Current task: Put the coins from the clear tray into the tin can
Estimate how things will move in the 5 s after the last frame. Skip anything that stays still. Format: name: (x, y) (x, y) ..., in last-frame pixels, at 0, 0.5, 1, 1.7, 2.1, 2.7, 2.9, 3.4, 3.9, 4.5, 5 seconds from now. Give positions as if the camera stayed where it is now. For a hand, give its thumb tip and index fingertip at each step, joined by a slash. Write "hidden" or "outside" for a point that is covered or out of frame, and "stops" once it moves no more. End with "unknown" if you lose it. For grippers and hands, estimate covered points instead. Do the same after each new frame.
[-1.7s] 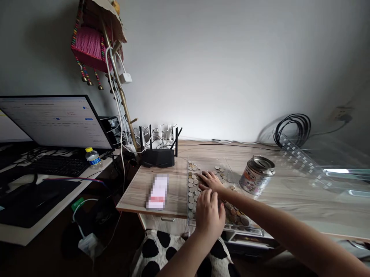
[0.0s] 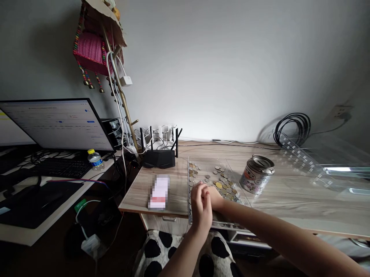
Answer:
handful of coins: hidden (203, 191) (201, 194) (201, 194) (205, 196) (205, 195) (206, 195) (211, 195) (210, 197) (210, 200) (209, 194)
left hand: (207, 193)/(207, 185) (203, 183)/(203, 184) (201, 189)/(202, 188) (202, 189)/(202, 187) (205, 192)/(206, 188) (206, 188)/(207, 187) (208, 188)/(210, 187) (210, 191)/(212, 191) (213, 188)/(215, 195) (211, 194)/(214, 191) (212, 185)/(212, 194)
right hand: (198, 195)/(200, 195) (197, 178)/(202, 188) (257, 157)/(258, 159) (207, 201)/(206, 202) (265, 160)/(267, 163) (212, 200)/(209, 200) (211, 200)/(210, 200) (258, 157)/(263, 161) (254, 158)/(259, 159) (266, 161)/(266, 161) (213, 193)/(215, 196)

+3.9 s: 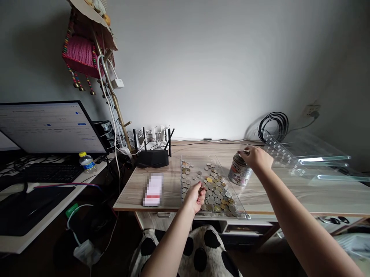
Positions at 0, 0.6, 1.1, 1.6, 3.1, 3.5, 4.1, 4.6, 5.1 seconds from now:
left hand: (203, 181)/(204, 188) (202, 187)/(204, 184) (202, 179)/(202, 187) (202, 185)/(206, 189) (201, 184)/(204, 185) (196, 180)/(204, 182) (196, 181)/(202, 183) (195, 178)/(205, 182) (194, 180)/(200, 180)
right hand: (238, 152)/(242, 154) (248, 154)/(249, 155) (203, 185)/(204, 189) (232, 160)/(231, 161) (245, 155)/(246, 154) (200, 198)/(198, 198) (241, 155)/(243, 156) (218, 169)/(217, 170) (233, 156)/(235, 157)

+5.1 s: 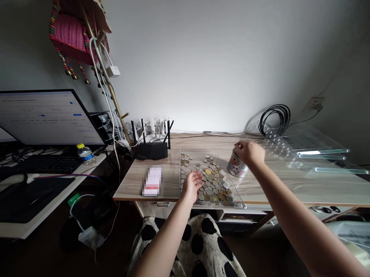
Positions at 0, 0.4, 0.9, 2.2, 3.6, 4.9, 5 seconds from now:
left hand: (193, 172)/(199, 172) (188, 172)/(192, 170) (187, 172)/(191, 170) (195, 175)/(198, 172) (201, 178)/(200, 176) (196, 173)/(201, 174) (194, 172)/(201, 173)
right hand: (233, 148)/(234, 149) (200, 185)/(198, 170) (198, 190)/(196, 179) (198, 171)/(199, 175) (245, 146)/(246, 145) (242, 146)/(244, 145) (229, 151)/(227, 147)

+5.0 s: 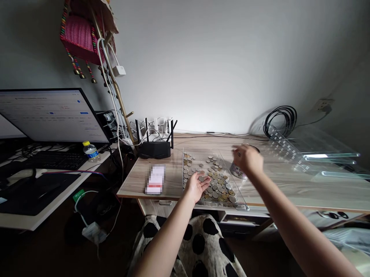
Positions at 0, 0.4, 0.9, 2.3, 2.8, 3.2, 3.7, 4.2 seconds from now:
left hand: (197, 172)/(204, 173) (198, 170)/(206, 172) (204, 176)/(207, 174) (206, 198)/(203, 191) (188, 174)/(192, 174) (188, 170)/(192, 167) (188, 170)/(190, 168) (186, 170)/(187, 168)
right hand: (233, 152)/(232, 148) (220, 162)/(216, 163) (240, 150)/(240, 148) (216, 198)/(214, 198) (195, 200)/(192, 183) (194, 200)/(192, 190) (193, 199)/(188, 196) unknown

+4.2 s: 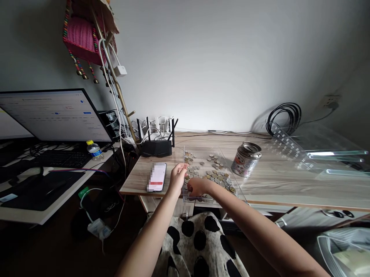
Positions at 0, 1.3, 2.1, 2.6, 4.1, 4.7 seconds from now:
left hand: (187, 168)/(188, 165) (202, 174)/(205, 172) (202, 173)/(203, 173) (204, 175)/(205, 171) (204, 173)/(207, 172) (205, 177)/(204, 173)

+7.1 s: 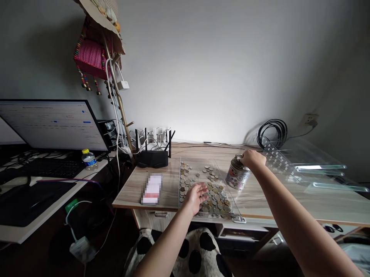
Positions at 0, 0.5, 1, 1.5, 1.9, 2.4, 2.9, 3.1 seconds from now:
left hand: (201, 185)/(204, 183) (188, 184)/(193, 182) (192, 183)/(195, 182) (190, 183)/(194, 183) (188, 184)/(191, 181) (181, 179)/(185, 177) (187, 180)/(188, 180) (187, 181)/(189, 180)
right hand: (241, 158)/(243, 158) (183, 165)/(185, 161) unknown

